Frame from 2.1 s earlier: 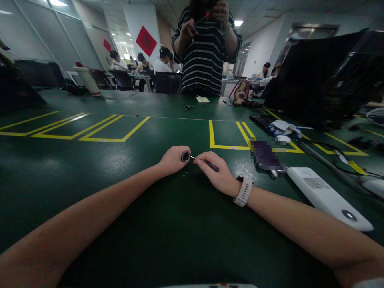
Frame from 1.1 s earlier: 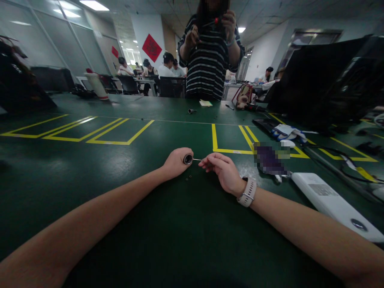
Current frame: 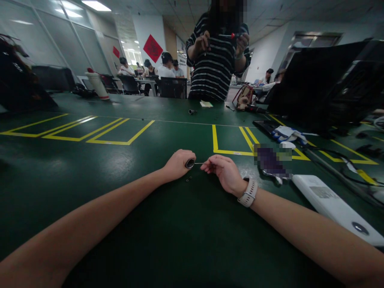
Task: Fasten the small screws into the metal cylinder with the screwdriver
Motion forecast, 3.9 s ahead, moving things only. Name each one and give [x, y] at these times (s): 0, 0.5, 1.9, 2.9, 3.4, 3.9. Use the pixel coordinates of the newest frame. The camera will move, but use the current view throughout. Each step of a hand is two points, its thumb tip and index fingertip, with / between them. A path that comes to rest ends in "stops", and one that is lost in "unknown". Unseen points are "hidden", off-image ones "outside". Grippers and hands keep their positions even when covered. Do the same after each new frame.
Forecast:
metal cylinder: [190, 163] [189, 162] [170, 148] [193, 177] [202, 183] [205, 186]
purple-handled screwdriver: [206, 164] [207, 165] [222, 193] [230, 184] [228, 184] [233, 184]
left hand: [191, 163]/[192, 166] [191, 163]/[191, 165] [181, 146]/[177, 145] [197, 180]/[198, 169] [207, 188]/[207, 175] [211, 193]/[211, 178]
right hand: [209, 159]/[208, 164] [212, 159]/[212, 165] [215, 195]/[209, 192] [222, 181]/[224, 193] [220, 182]/[222, 192] [225, 181]/[224, 194]

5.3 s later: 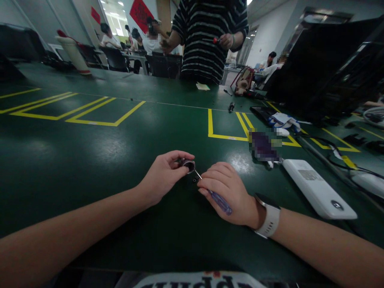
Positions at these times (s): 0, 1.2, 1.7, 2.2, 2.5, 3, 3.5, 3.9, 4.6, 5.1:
metal cylinder: [188, 166] [188, 164] [187, 165] [187, 165] [187, 166] [185, 164] [184, 159] [186, 158] stops
purple-handled screwdriver: [211, 193] [210, 190] [208, 194] [207, 198] [207, 202] [220, 184] [224, 168] [223, 177] [222, 171] [221, 168]
small screw: [197, 177] [197, 177] [197, 177] [197, 177] [197, 177] [197, 177] [197, 177] [202, 180] [196, 169] [199, 173]
left hand: [194, 170]/[195, 158] [193, 167]/[194, 156] [194, 167]/[194, 157] [193, 166]/[196, 157] [194, 167]/[195, 156] [192, 163]/[194, 156] [190, 161]/[190, 150] stops
right hand: [203, 193]/[197, 189] [203, 193]/[195, 186] [201, 194]/[196, 189] [199, 195]/[195, 193] [200, 198]/[197, 196] [208, 185]/[206, 188] [214, 158]/[215, 171] [208, 171]/[215, 186] [210, 165]/[211, 175] [208, 166]/[211, 175]

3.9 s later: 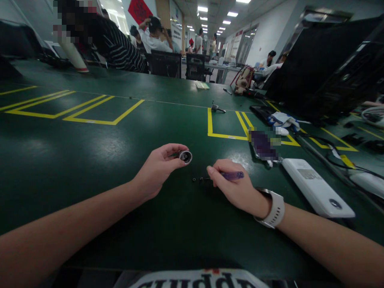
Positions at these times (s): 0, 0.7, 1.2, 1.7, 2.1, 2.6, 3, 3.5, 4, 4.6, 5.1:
metal cylinder: [185, 157] [185, 157] [187, 157] [185, 156] [188, 163] [188, 166] [189, 167] [188, 166] [181, 151] [184, 150] [188, 159]
purple-handled screwdriver: [222, 176] [222, 170] [221, 167] [216, 180] [215, 187] [212, 188] [212, 194] [211, 195] [223, 167] [216, 185] [220, 188]
small screw: [201, 179] [196, 168] [198, 172] [195, 163] hidden hidden hidden hidden hidden hidden hidden
small screw: [194, 179] [194, 179] [194, 179] [194, 179] [194, 179] [194, 179] [194, 179] [194, 179] [194, 179] [196, 180] [191, 160]
left hand: [191, 162]/[189, 151] [190, 160]/[187, 150] [190, 161]/[190, 150] [189, 158]/[190, 148] [193, 166]/[194, 155] [193, 166]/[196, 158] [194, 166]/[197, 159] [193, 166]/[197, 159] [187, 156]/[186, 143] [187, 155]/[184, 144] [192, 161]/[191, 150]
right hand: [207, 170]/[215, 185] [210, 164]/[210, 173] [208, 165]/[211, 174] [205, 179]/[205, 183] [203, 186]/[201, 185] [201, 187]/[200, 188] [200, 188]/[198, 190] [200, 187]/[198, 190] [210, 160]/[212, 172] [202, 179]/[210, 191] [207, 186]/[206, 187]

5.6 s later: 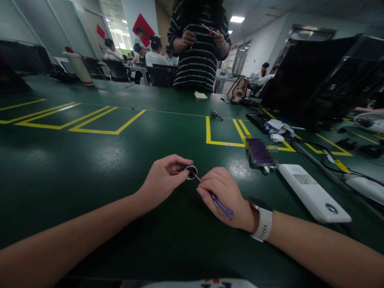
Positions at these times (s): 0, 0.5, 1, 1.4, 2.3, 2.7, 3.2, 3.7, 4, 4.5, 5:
metal cylinder: [190, 172] [188, 173] [175, 147] [174, 144] [173, 146] [173, 146] [174, 148] stops
purple-handled screwdriver: [212, 195] [211, 199] [217, 173] [198, 147] [190, 151] [191, 151] [191, 152] [191, 152] [191, 152] [193, 153] [195, 153]
left hand: [192, 174]/[194, 165] [190, 173]/[191, 169] [184, 156]/[183, 140] [182, 147]/[177, 142] [182, 149]/[177, 149] [183, 149]/[177, 149] [182, 150]/[177, 151] [181, 150]/[177, 152] [182, 151]/[177, 153] [182, 153]/[179, 154] [184, 154]/[179, 155]
right hand: [199, 193]/[198, 193] [199, 195]/[197, 195] [205, 170]/[203, 175] [192, 146]/[191, 146] [195, 149]/[185, 148] [194, 150]/[186, 150] [192, 152]/[185, 152] [193, 151]/[186, 151] [195, 149]/[187, 151] [195, 150]/[187, 152] [199, 148]/[192, 151]

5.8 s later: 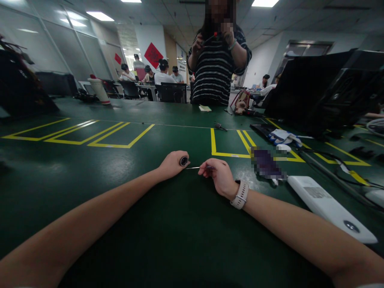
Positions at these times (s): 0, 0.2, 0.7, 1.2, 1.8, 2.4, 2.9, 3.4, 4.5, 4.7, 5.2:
right hand: [207, 162]/[202, 168] [207, 161]/[201, 165] [206, 162]/[201, 168] [200, 165]/[192, 168] [201, 163]/[194, 167] [204, 160]/[199, 165] [201, 162]/[194, 166] [201, 162]/[195, 166] [204, 164]/[199, 170] [202, 164]/[198, 170] [197, 167]/[192, 170]

